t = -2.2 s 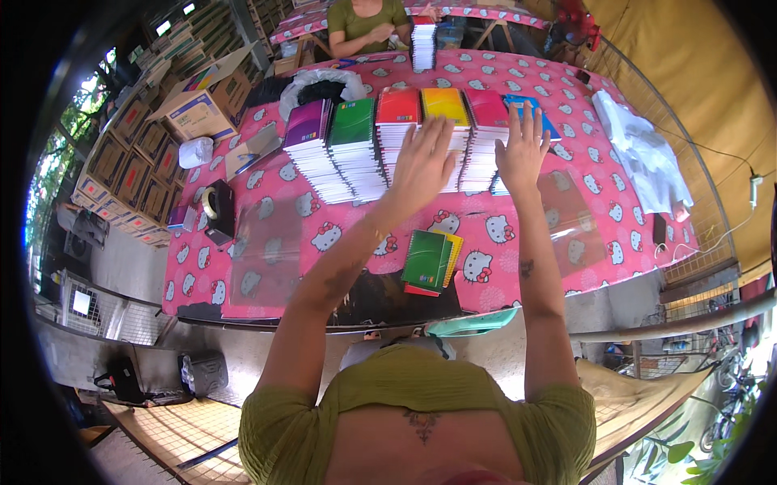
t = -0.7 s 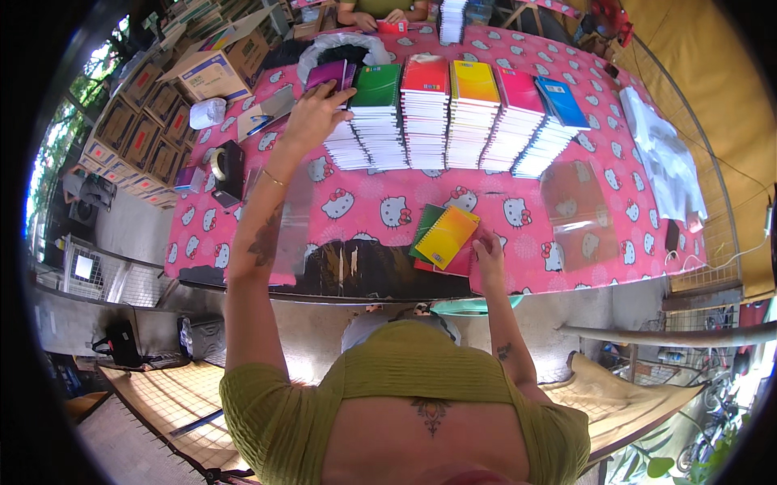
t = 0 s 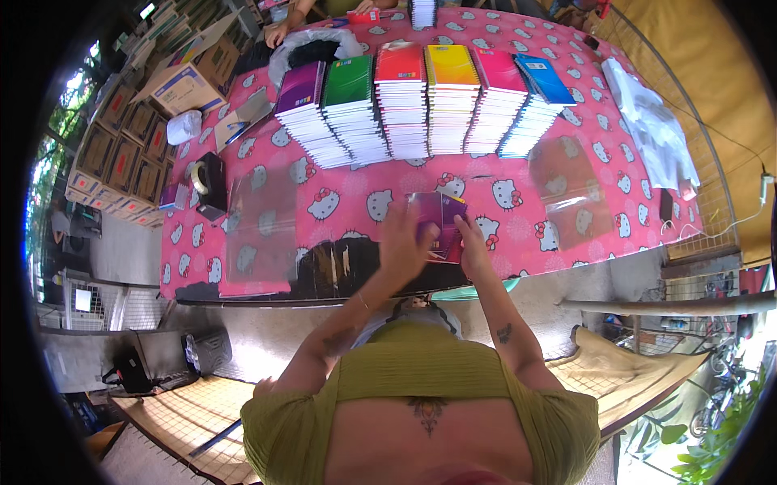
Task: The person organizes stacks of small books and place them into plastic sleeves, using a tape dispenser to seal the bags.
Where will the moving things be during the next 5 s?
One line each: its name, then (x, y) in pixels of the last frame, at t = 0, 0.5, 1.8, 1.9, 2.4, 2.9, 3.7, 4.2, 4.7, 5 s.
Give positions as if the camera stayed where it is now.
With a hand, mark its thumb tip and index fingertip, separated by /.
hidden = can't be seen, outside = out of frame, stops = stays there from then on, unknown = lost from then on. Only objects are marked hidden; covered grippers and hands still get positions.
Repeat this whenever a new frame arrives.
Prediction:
small stack of spiral notebooks: (437, 227) (387, 239) (341, 243) (350, 247) (244, 215) (279, 220) stops
purple spiral notebook: (437, 224) (387, 234) hidden hidden hidden hidden hidden hidden hidden hidden
left hand: (433, 228)/(414, 202) (359, 261)/(360, 231) (338, 255)/(330, 205) (353, 269)/(339, 213) (246, 210)/(244, 201) (273, 211)/(274, 222) (252, 223)/(260, 227) (244, 224)/(245, 222) (276, 181)/(277, 180) (281, 182)/(282, 174)
right hand: (458, 216)/(453, 212) (402, 226)/(394, 227) (344, 261)/(365, 230) (346, 260)/(363, 231) (298, 239)/(301, 200) (321, 249)/(325, 209) (302, 233)/(308, 223) (290, 237)/(289, 226) (261, 258)/(259, 234) (265, 258)/(260, 234)

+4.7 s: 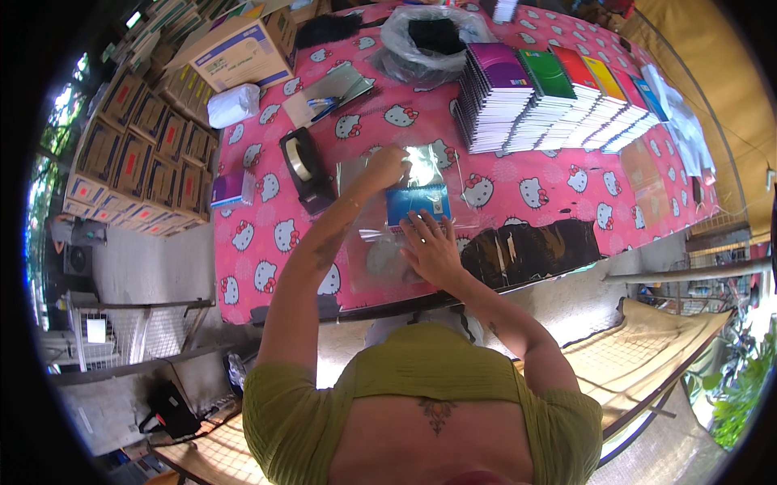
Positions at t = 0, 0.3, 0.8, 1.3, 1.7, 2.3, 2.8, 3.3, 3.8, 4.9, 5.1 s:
small stack of spiral notebooks: (418, 204) (420, 204) (420, 205) (425, 204) (419, 204) (418, 207) (419, 205) (417, 205) (416, 210) (433, 221) (425, 226)
clear plastic sleeve: (410, 194) (413, 195) (415, 211) (423, 209) (419, 211) (411, 216) (418, 212) (421, 213) (422, 215) (430, 232) (416, 237)
left hand: (408, 162)/(405, 161) (417, 163)/(419, 154) (422, 213)/(421, 206) (420, 218)/(425, 201) (417, 223)/(413, 208) (309, 196)/(313, 195) (306, 201)/(311, 201) (388, 203)/(384, 206) (414, 215)/(391, 220) (311, 180)/(312, 179) (308, 191)/(309, 190)
right hand: (407, 250)/(408, 222) (411, 249)/(409, 221) (410, 243)/(407, 219) (469, 194)/(467, 172) (438, 224)/(432, 202) (434, 229)/(430, 205) (433, 229)/(430, 208) (432, 231)/(430, 210) (428, 232)/(424, 206) (434, 205)/(430, 191) (417, 210)/(412, 196)

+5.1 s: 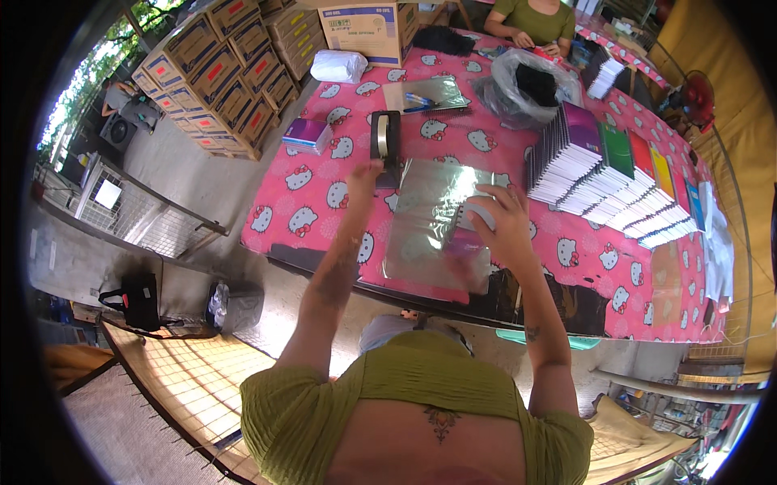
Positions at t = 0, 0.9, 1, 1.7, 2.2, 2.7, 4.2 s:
left hand: (371, 168)/(372, 168) (457, 204)/(464, 198) (463, 204)/(470, 199) (465, 210)/(469, 195) (463, 226)/(469, 215) (446, 185)/(441, 172) (484, 227)/(482, 189)
right hand: (469, 217)/(469, 203) (489, 218)/(504, 194) (502, 236)/(516, 209) (478, 207)/(475, 190) (480, 232)/(482, 219) (480, 215)/(494, 198) (475, 251)/(472, 248)

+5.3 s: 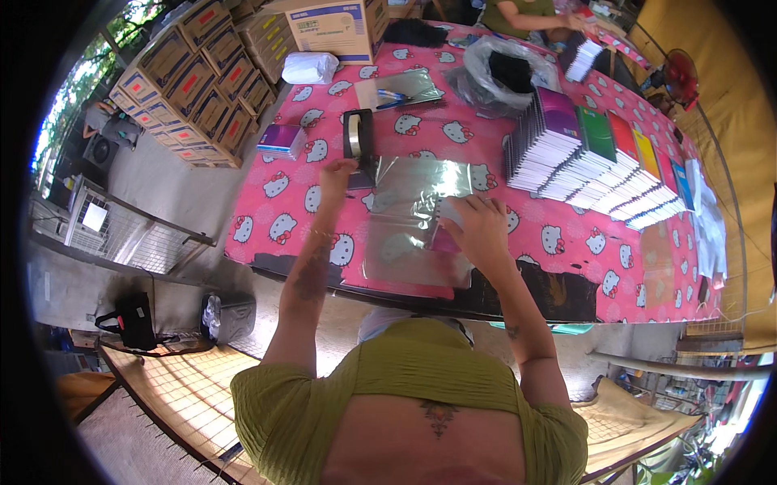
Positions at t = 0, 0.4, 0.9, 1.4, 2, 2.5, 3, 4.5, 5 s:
left hand: (352, 165)/(353, 164) (351, 173)/(348, 175) (402, 194)/(405, 185) (442, 200)/(450, 196) (468, 208)/(472, 160) (443, 202)/(448, 192) (448, 227)/(455, 215) (348, 163)/(349, 165) (351, 181)/(351, 181)
right hand: (446, 220)/(450, 199) (443, 220)/(448, 200) (439, 222)/(444, 202) (470, 245)/(489, 214) (468, 222)/(468, 209) (466, 199)/(466, 182) (463, 232)/(464, 213) (466, 212)/(471, 199) (467, 212)/(472, 199)

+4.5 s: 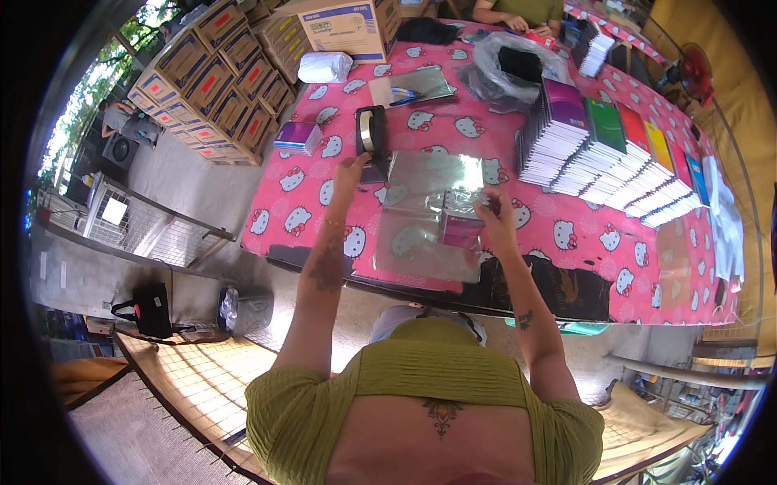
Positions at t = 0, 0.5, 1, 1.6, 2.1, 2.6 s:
small stack of spiral notebooks: (463, 218) (461, 218) (463, 218) (458, 217) (432, 198) (293, 130)
clear plastic sleeve: (463, 216) (461, 215) (463, 216) (458, 215) (433, 196) (294, 130)
left hand: (360, 157)/(361, 160) (363, 175)/(363, 175) (367, 166)/(361, 169) (460, 186)/(459, 191) (418, 207)/(406, 170) (288, 126)/(291, 144)
right hand: (475, 204)/(481, 192) (476, 205)/(481, 192) (477, 206)/(484, 193) (470, 204)/(479, 187) (456, 210)/(472, 178) (487, 238)/(492, 225)

